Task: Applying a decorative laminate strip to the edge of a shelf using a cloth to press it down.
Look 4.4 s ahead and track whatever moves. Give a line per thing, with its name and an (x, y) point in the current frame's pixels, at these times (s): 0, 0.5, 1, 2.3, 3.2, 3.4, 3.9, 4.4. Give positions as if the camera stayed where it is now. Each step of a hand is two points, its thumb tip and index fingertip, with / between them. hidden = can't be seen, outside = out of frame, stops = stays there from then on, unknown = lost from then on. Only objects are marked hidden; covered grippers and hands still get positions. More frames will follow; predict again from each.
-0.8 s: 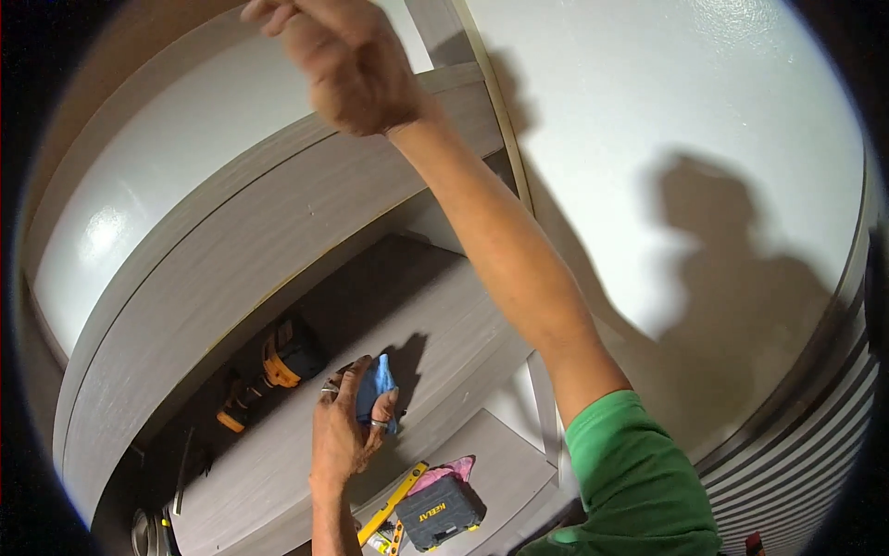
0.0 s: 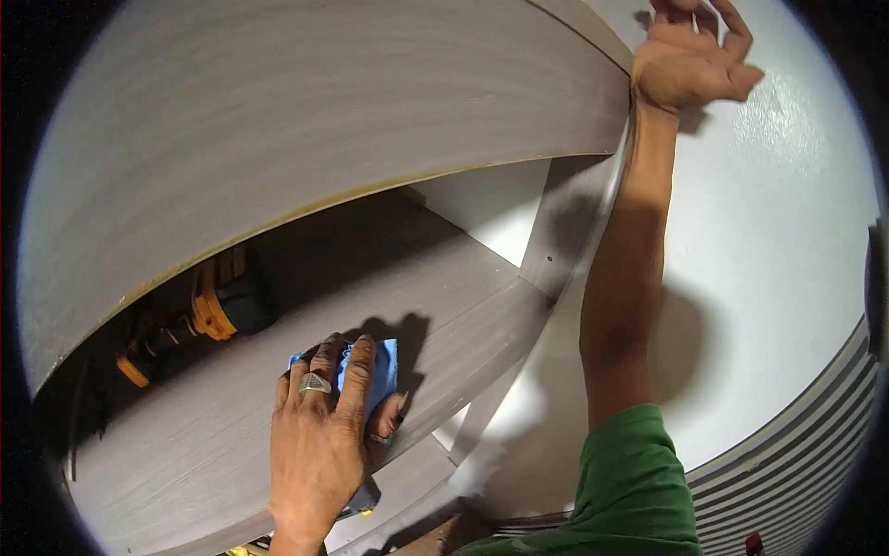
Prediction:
blue cloth: (361, 373) (363, 369) (364, 363) (372, 370) (375, 372) (374, 368) (378, 360) (382, 361)
left hand: (393, 398)/(360, 341) (408, 396)/(374, 340) (408, 391)/(375, 340) (402, 397)/(366, 337) (397, 396)/(357, 340) (400, 392)/(360, 338) (412, 386)/(381, 340) (404, 391)/(381, 343)

